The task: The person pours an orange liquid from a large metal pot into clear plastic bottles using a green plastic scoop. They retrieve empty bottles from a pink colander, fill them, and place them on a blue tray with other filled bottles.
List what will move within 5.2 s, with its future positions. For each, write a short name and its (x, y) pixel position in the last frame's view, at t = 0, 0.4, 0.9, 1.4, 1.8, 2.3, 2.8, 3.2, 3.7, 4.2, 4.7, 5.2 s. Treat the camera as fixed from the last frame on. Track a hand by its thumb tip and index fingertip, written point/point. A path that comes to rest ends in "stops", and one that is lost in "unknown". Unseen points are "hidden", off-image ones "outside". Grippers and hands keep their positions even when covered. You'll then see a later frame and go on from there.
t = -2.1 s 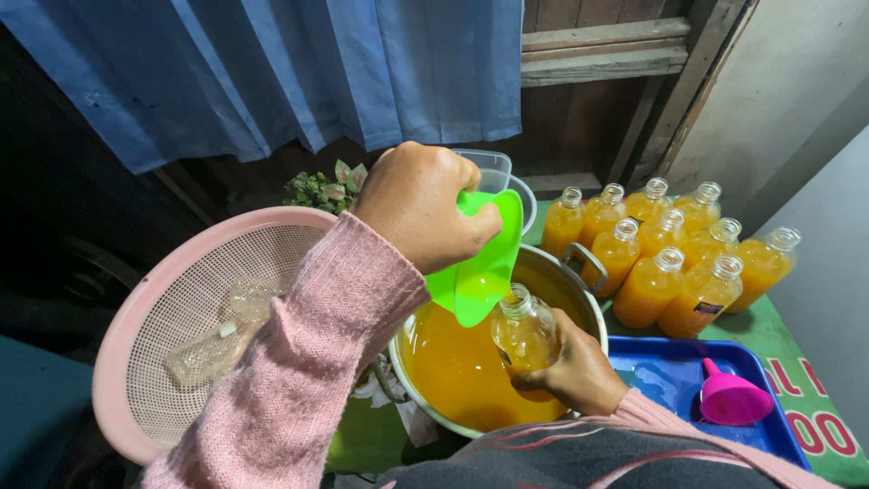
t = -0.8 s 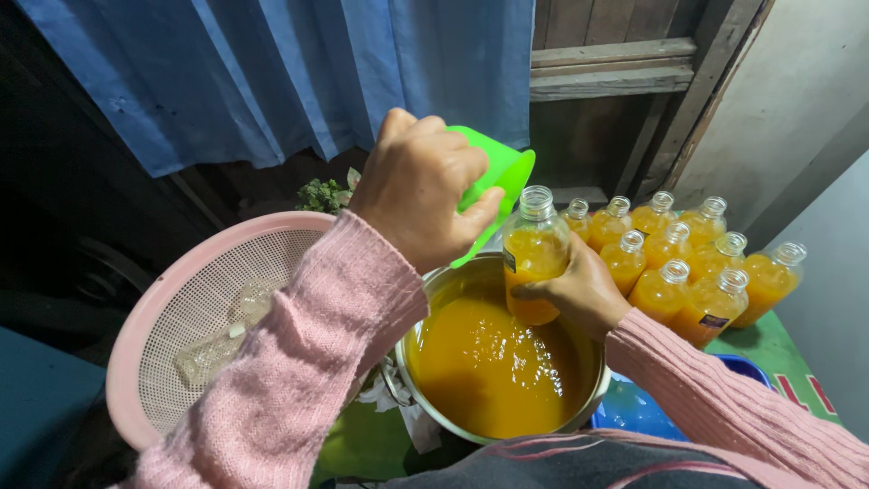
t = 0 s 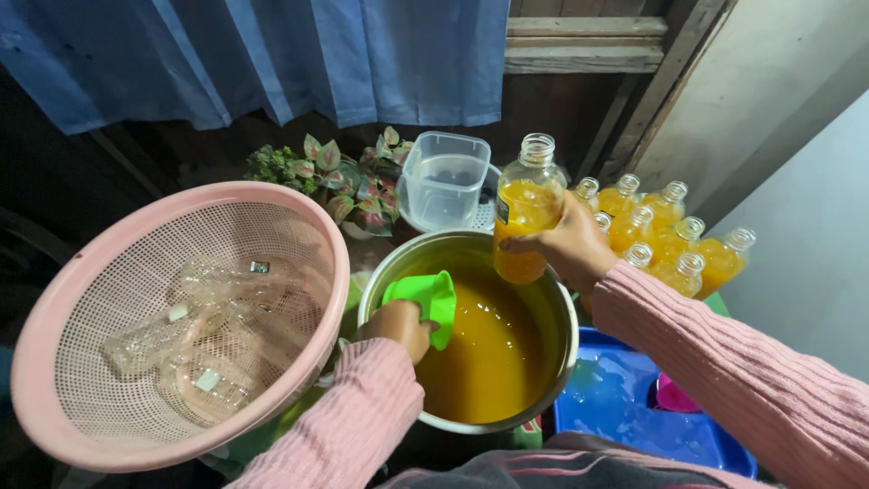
green plastic scoop: (422, 304) (421, 305) (439, 300) (418, 193) (416, 147) (423, 147) (424, 141) (421, 130) (423, 125) stops
clear plastic bottle of orange liquid: (527, 215) (536, 233) (548, 251) (544, 264) (539, 254) (531, 263) (528, 268) (525, 269) (522, 269) stops
left hand: (435, 326)/(420, 322) (433, 344)/(424, 334) (423, 282)/(406, 290) (375, 131)/(371, 156) (369, 59)/(357, 91) (383, 55)/(377, 85) (393, 44)/(378, 77) (399, 35)/(383, 64) (406, 26)/(395, 46) (413, 19)/(401, 38) (415, 16)/(403, 38) (418, 19)/(408, 43)
right hand: (505, 246)/(518, 196) (513, 265)/(526, 207) (530, 281)/(542, 228) (535, 302)/(532, 235) (533, 300)/(525, 231) (525, 315)/(517, 237) (522, 320)/(513, 239) (519, 321)/(511, 240) (512, 319)/(506, 237) (511, 318)/(502, 240) stops

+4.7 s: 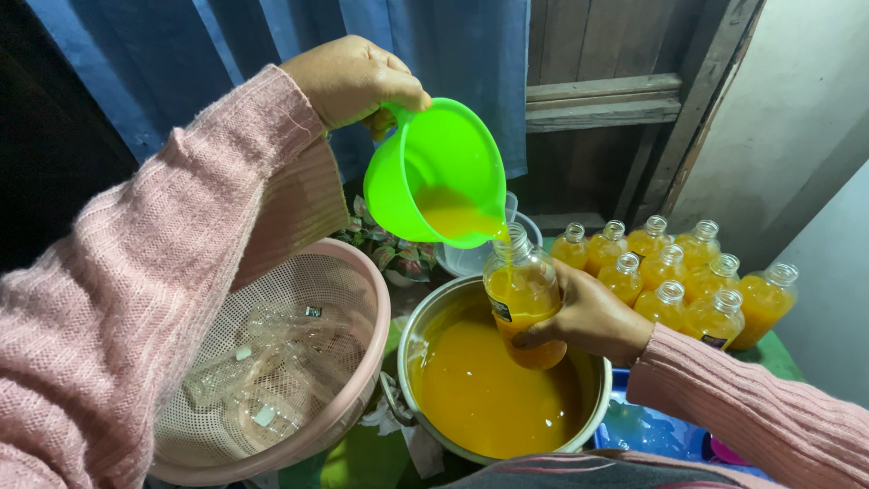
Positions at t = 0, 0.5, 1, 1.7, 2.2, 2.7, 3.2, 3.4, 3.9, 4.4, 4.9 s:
green plastic scoop: (433, 174) (436, 177) (437, 177) (444, 209) (448, 255) (459, 264) (462, 266) (463, 265) (465, 262) (473, 259) (482, 262)
clear plastic bottle of orange liquid: (524, 299) (525, 301) (525, 302) (526, 326) (529, 351) stops
left hand: (420, 103)/(414, 119) (422, 105)/(418, 122) (424, 107)/(420, 122) (442, 146)/(430, 162) (441, 202)/(412, 222) (449, 225)/(431, 238) (452, 227)/(432, 241) (455, 224)/(430, 237) (463, 217)/(448, 221) (472, 216)/(457, 218) (484, 224)/(476, 218)
right hand: (517, 343)/(511, 277) (519, 346)/(512, 279) (519, 347)/(513, 280) (522, 367)/(513, 296) (523, 391)/(521, 323) (523, 392)/(525, 319) (523, 392)/(527, 324) (523, 392)/(527, 325) (524, 394)/(527, 323) (526, 395)/(528, 320) (526, 397)/(528, 329)

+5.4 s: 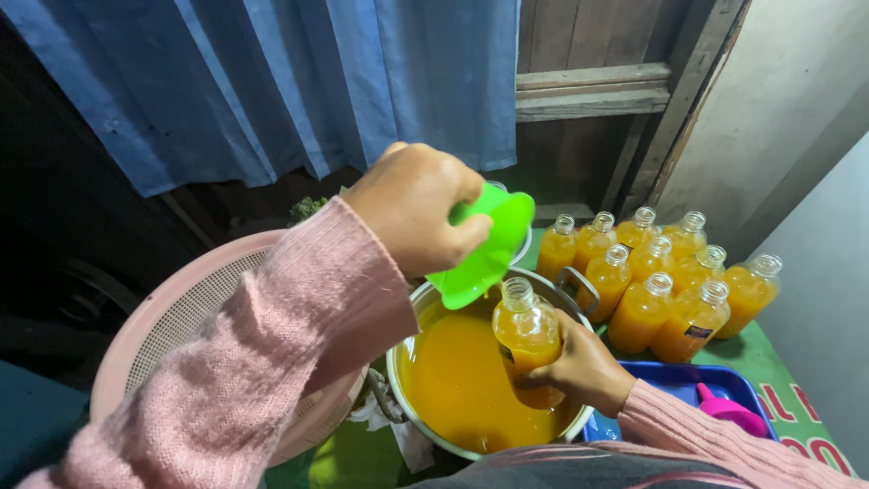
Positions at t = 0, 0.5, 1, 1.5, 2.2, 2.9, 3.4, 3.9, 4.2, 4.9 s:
green plastic scoop: (482, 244) (444, 325) (458, 371) (425, 279) (457, 225) (495, 233) (527, 224) (677, 345) (672, 391) (672, 397)
clear plastic bottle of orange liquid: (528, 342) (553, 337) (558, 341) (553, 342) (537, 346) (530, 340) (578, 332) (750, 360) (747, 403) (759, 417)
left hand: (478, 219)/(454, 220) (460, 335)/(441, 330) (470, 376)/(452, 365) (418, 236)/(398, 252) (474, 152)/(458, 162) (517, 183)/(508, 167) (522, 179)/(493, 191) (643, 369)/(638, 380) (676, 422)/(675, 434) (701, 462)/(678, 467)
right hand: (521, 382)/(526, 319) (540, 371)/(548, 316) (546, 375)/(551, 319) (552, 379)/(546, 311) (529, 389)/(529, 316) (520, 380)/(521, 308) (564, 366)/(563, 298) (714, 363)/(740, 337) (717, 413)/(742, 382) (749, 437)/(784, 385)

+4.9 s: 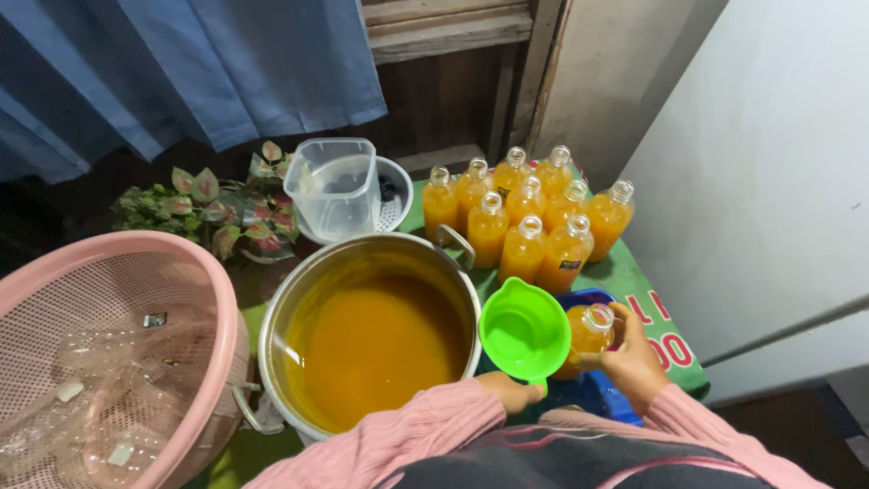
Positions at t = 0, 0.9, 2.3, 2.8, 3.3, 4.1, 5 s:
green plastic scoop: (524, 331) (505, 354) (505, 354) (505, 354) (511, 347) (489, 256) (375, 211)
clear plastic bottle of orange liquid: (585, 338) (564, 369) (564, 369) (564, 369) (564, 369) (564, 369) (559, 352)
left hand: (544, 387)/(531, 392) (472, 269)/(383, 163) (490, 312)/(425, 224) (498, 349)/(496, 353) (518, 384)/(508, 384) (514, 319)/(500, 308) (359, 256)/(366, 254)
right hand: (576, 358)/(607, 305) (480, 276)/(516, 164) (513, 302)/(543, 216) (544, 380)/(549, 358) (544, 368)/(537, 368) (538, 296)/(519, 279) (562, 345)/(562, 310)

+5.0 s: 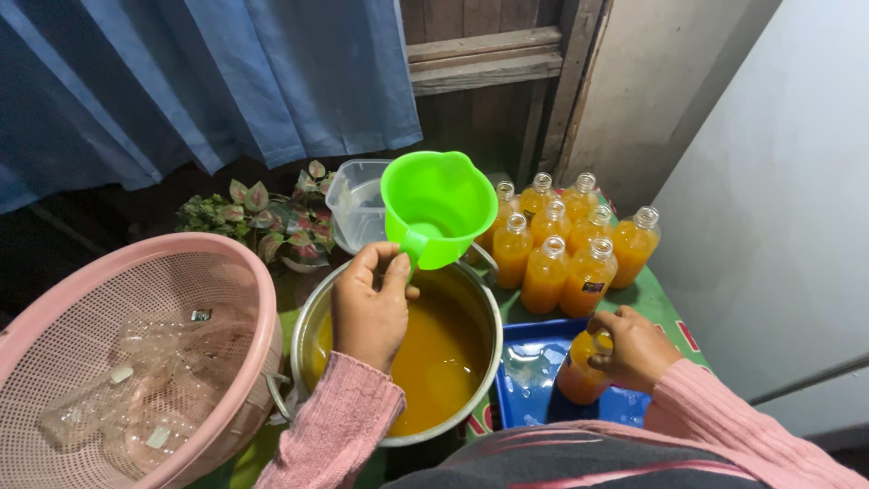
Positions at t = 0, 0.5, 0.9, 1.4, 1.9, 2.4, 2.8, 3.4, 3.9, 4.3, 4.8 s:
green plastic scoop: (437, 208) (439, 195) (458, 186) (467, 190) (476, 203) (513, 226) (559, 281) (538, 353) stops
clear plastic bottle of orange liquid: (588, 367) (591, 309) (657, 269) (639, 278) (633, 286) (624, 291) stops
left hand: (407, 257)/(413, 256) (424, 249)/(422, 263) (450, 250)/(438, 257) (460, 254)/(448, 259) (467, 265)/(455, 269) (500, 286)/(493, 286) (506, 316)/(486, 299) (479, 240)/(427, 163) (494, 219)/(422, 124) (487, 230)/(412, 142) (477, 239)/(406, 154)
right hand: (592, 362)/(592, 327) (606, 285)/(608, 268) (663, 250)/(668, 232) (648, 264)/(655, 242) (640, 269)/(645, 246) (577, 227)/(576, 214) (600, 284)/(598, 256) (573, 242)/(585, 181) (503, 232)/(532, 128) (494, 239)/(526, 138) (488, 244)/(518, 146)

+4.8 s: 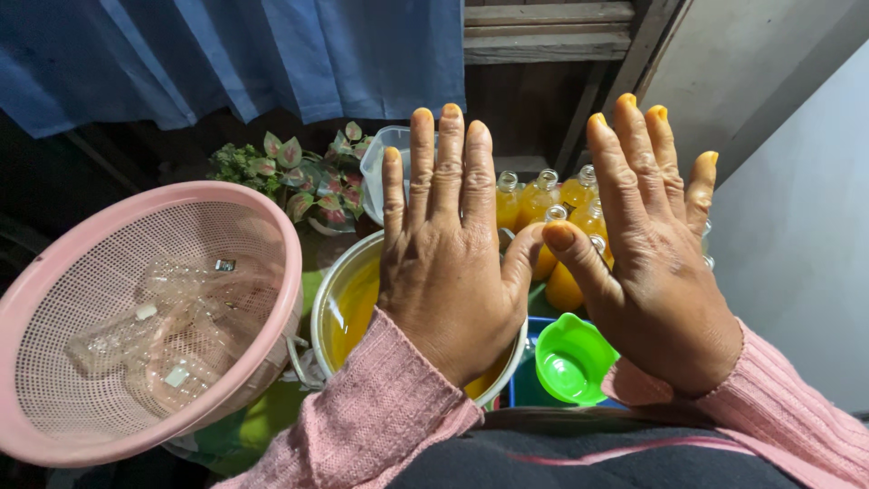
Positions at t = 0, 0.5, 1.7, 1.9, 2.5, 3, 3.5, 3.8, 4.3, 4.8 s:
empty clear plastic bottle: (125, 338) (125, 338) (125, 338) (125, 338) (120, 357) (187, 332) (161, 303) (192, 290) (319, 281) (445, 293)
left hand: (537, 228)/(469, 122) (459, 257)/(388, 164) (40, 257)/outside (81, 316)/(72, 294) (108, 343)/(97, 323) (88, 350)/(117, 321) (77, 299)/(97, 256) (109, 290)/(114, 229) (272, 284)/(273, 216) (449, 296)/(433, 230)
right hand: (551, 236)/(600, 125) (466, 259)/(505, 158) (85, 264)/(89, 199) (124, 295)/(143, 267) (139, 335)/(168, 318) (128, 297)/(171, 307) (68, 339)/(104, 252) (95, 325)/(145, 224) (256, 311)/(298, 215) (410, 326)/(437, 228)

